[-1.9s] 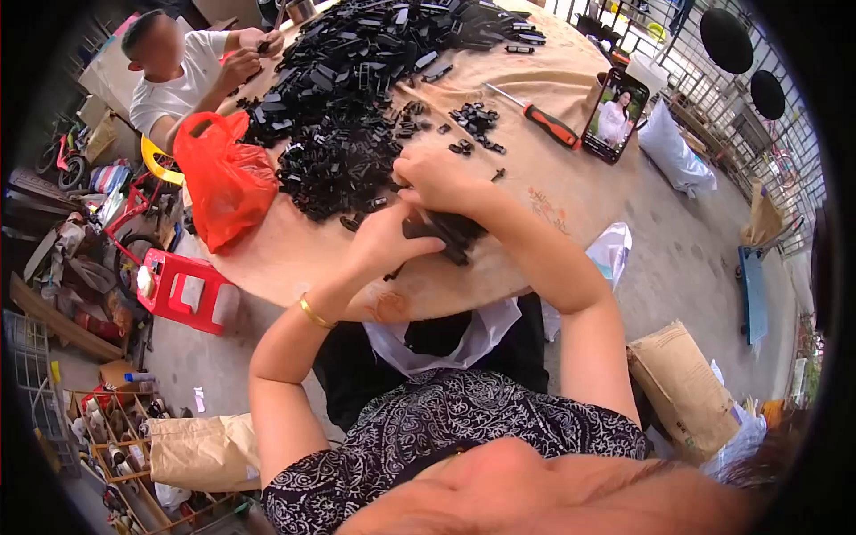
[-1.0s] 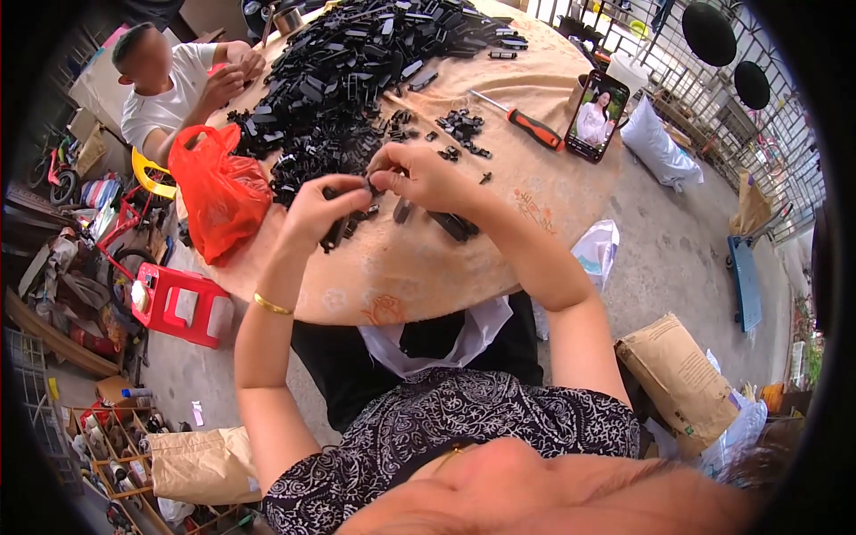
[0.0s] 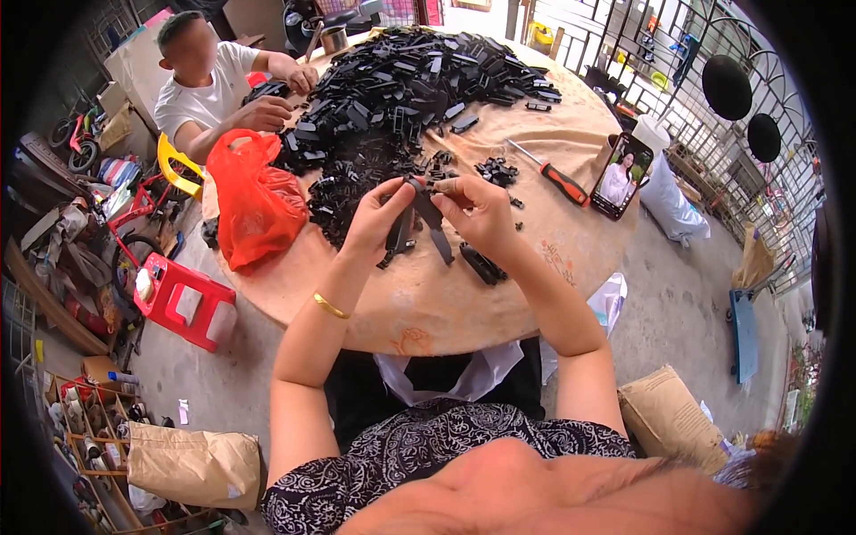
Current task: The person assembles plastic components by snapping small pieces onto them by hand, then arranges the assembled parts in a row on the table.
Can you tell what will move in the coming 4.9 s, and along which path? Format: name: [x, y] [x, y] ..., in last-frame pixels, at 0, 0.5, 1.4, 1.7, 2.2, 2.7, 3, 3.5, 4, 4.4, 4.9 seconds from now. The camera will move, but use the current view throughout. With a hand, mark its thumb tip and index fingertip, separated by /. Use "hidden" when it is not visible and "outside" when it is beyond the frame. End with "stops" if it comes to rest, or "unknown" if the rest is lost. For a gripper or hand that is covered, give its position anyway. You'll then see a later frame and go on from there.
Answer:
bunch of long black plastic parts: [408, 214] [408, 226] [469, 329] hidden hidden hidden hidden hidden hidden hidden hidden
bunch of long black plastic parts: [481, 263] [481, 263] [481, 263] [456, 267] stops
left hand: [409, 185]/[422, 183] [414, 189]/[420, 195] [470, 334]/[478, 319] [466, 394]/[477, 376] [435, 237]/[419, 233] [390, 183]/[409, 185] [406, 193]/[424, 192] [393, 183]/[417, 185] [416, 203]/[423, 197] [415, 196]/[418, 183] [397, 191]/[397, 184]
right hand: [437, 201]/[438, 189] [439, 220]/[439, 210] [485, 229]/[490, 212] [448, 255]/[458, 243] [430, 210]/[429, 203] [431, 200]/[435, 195] [446, 187]/[444, 178] [437, 201]/[434, 183] [443, 208]/[439, 196] [431, 221]/[432, 211] [418, 243]/[419, 230]

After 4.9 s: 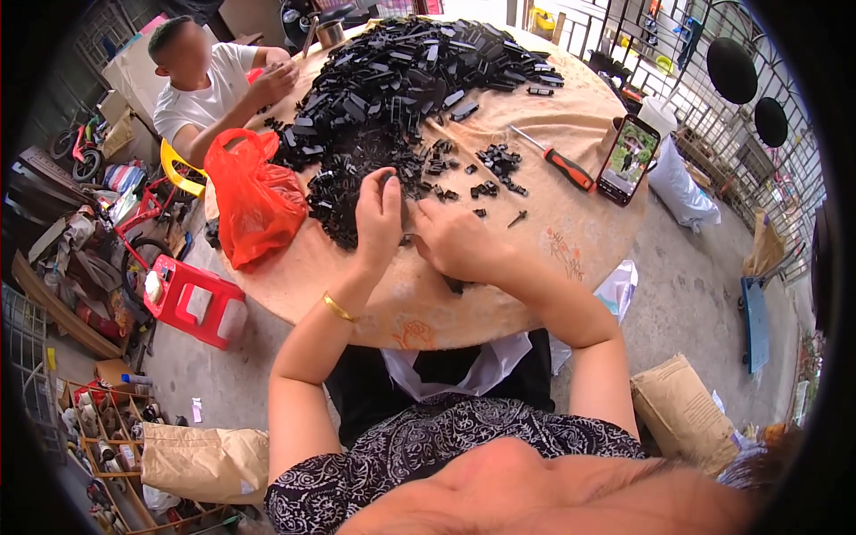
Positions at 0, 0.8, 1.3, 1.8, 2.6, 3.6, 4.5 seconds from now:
bunch of long black plastic parts: [462, 260] [464, 258] [465, 260] [465, 263] hidden [476, 259] [399, 215]
left hand: [396, 181]/[397, 175] [440, 257]/[425, 240] [393, 180]/[406, 190] [398, 179]/[402, 192] [404, 184]/[402, 198] [454, 267]/[446, 247] [401, 183]/[413, 178]
right hand: [420, 234]/[420, 221] [448, 183]/[449, 174] [428, 198]/[424, 184] [427, 208]/[425, 193] [428, 238]/[431, 232] [453, 174]/[447, 158] [434, 185]/[431, 171]

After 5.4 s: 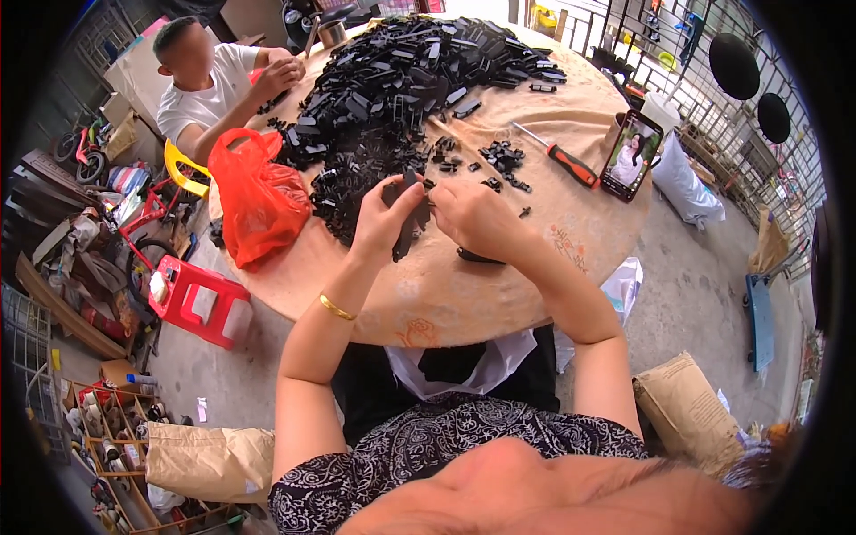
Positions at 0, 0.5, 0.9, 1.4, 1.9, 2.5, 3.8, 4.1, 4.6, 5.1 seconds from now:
bunch of long black plastic parts: [407, 218] [394, 218] [422, 222] [400, 210] [396, 211] [407, 213] [396, 209] [495, 372] hidden hidden
left hand: [420, 188]/[422, 182] [400, 181]/[402, 184] [445, 214]/[443, 209] [414, 184]/[416, 185] [409, 181]/[410, 185] [415, 186]/[421, 186] [391, 171]/[396, 179] [492, 391]/[511, 360] [470, 391]/[481, 354] [363, 88]/[343, 86]
right hand: [435, 214]/[441, 207] [458, 238]/[455, 208] [436, 196]/[443, 189] [442, 147]/[452, 147] [440, 156]/[424, 142] [431, 181]/[434, 179] [434, 185]/[429, 163] [456, 161]/[453, 150] [433, 192]/[433, 181] [473, 87]/[483, 85]

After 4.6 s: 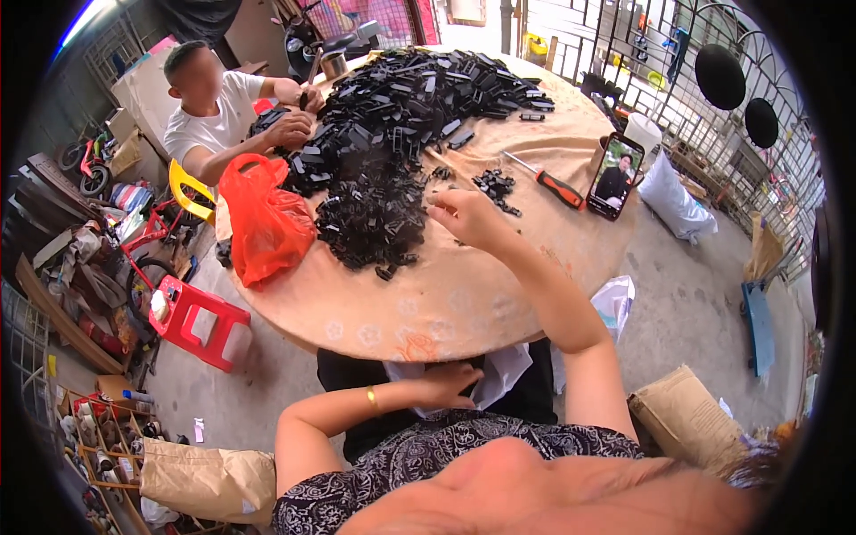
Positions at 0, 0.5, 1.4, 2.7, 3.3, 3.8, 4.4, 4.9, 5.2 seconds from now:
heap of black plastic parts: hidden [413, 98] [430, 112] [436, 183] [466, 193] [445, 172] stops
left hand: [469, 407]/[479, 372] [366, 117]/[348, 116] [411, 92]/[396, 100] [439, 135]/[438, 134] [446, 198]/[452, 177] [488, 235]/[494, 224] [445, 207]/[461, 200] [451, 217]/[460, 198] [448, 217]/[456, 197]
right hand: [432, 217]/[432, 207] [469, 117]/[479, 115] [442, 89]/[455, 95] [456, 150]/[461, 128] [524, 162]/[525, 155] [512, 196]/[515, 193] [471, 199]/[467, 191] [470, 204]/[467, 195] [463, 215]/[459, 202]

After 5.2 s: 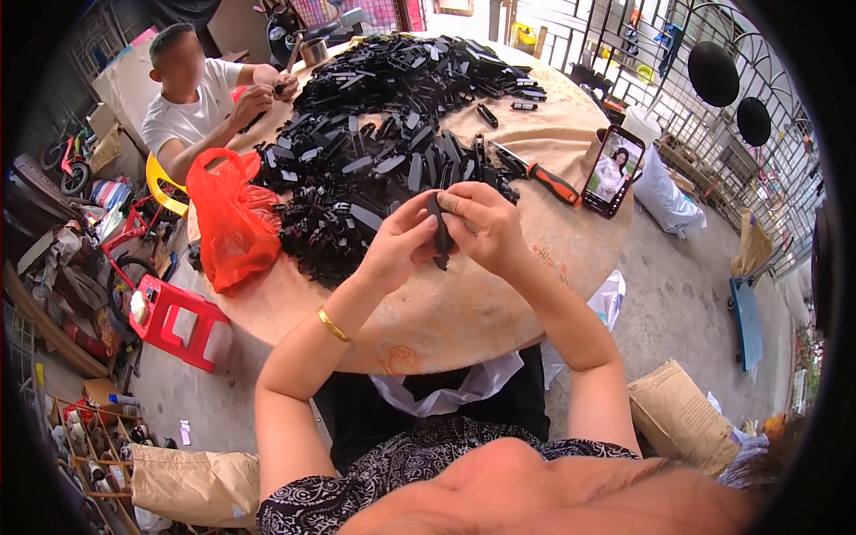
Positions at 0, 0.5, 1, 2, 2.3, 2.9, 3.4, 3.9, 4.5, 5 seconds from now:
long black plastic shell: [439, 230] [438, 247] [452, 314] stops
long black plastic shell: hidden hidden [446, 224] [444, 229] [444, 237] [459, 293] [460, 300] stops
long black plastic shell: hidden hidden hidden hidden hidden [371, 221] [397, 225] [432, 236] [443, 232] [439, 240]
left hand: [432, 216]/[441, 194] [430, 209]/[435, 193] [450, 242]/[426, 202] [438, 219]/[448, 199] [436, 222]/[447, 205] [369, 223]/[380, 211] [407, 200]/[402, 198] [429, 211]/[440, 207] [433, 217]/[443, 199] [432, 221]/[443, 205]
right hand: [449, 214]/[444, 200] [462, 240]/[460, 205] [470, 239]/[471, 231] [456, 212]/[455, 199] [451, 232]/[445, 210] [460, 300]/[459, 278] [469, 243]/[471, 235] [452, 204]/[448, 192] [451, 213]/[455, 206] [446, 230]/[443, 210]

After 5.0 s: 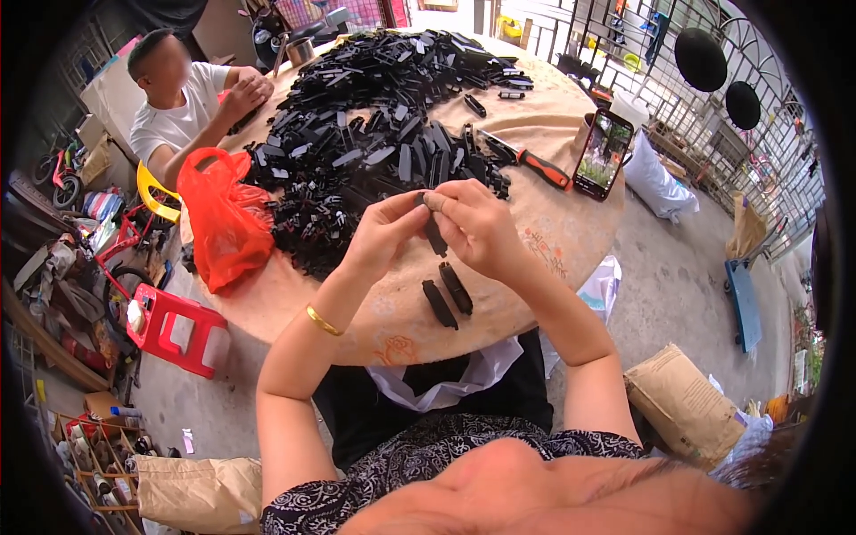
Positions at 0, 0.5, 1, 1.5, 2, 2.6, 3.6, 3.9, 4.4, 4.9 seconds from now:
long black plastic shell: [439, 304] [439, 304] [434, 299] [430, 289] [422, 288] stops
long black plastic shell: [456, 288] [456, 288] [453, 278] [447, 288] [440, 294] stops
long black plastic shell: [432, 227] [478, 243] [470, 279] [461, 284] [454, 289] stops
long black plastic shell: hidden hidden hidden hidden hidden hidden [398, 192] [406, 203] [410, 194] [413, 210]
left hand: [423, 209]/[434, 193] [424, 264]/[424, 232] [412, 299]/[421, 284] [424, 268]/[430, 248] [376, 258]/[376, 217] [386, 231]/[374, 177] [396, 179]/[406, 171] [394, 187]/[410, 175] [427, 216]/[405, 184] [408, 198]/[412, 179]
right hand: [438, 217]/[435, 197] [479, 250]/[476, 219] [456, 294]/[465, 264] [450, 306]/[458, 268] [456, 228]/[468, 215] [455, 190]/[462, 186] [432, 180]/[434, 171] [433, 174]/[435, 168] [424, 196]/[428, 189] [427, 198]/[432, 191]

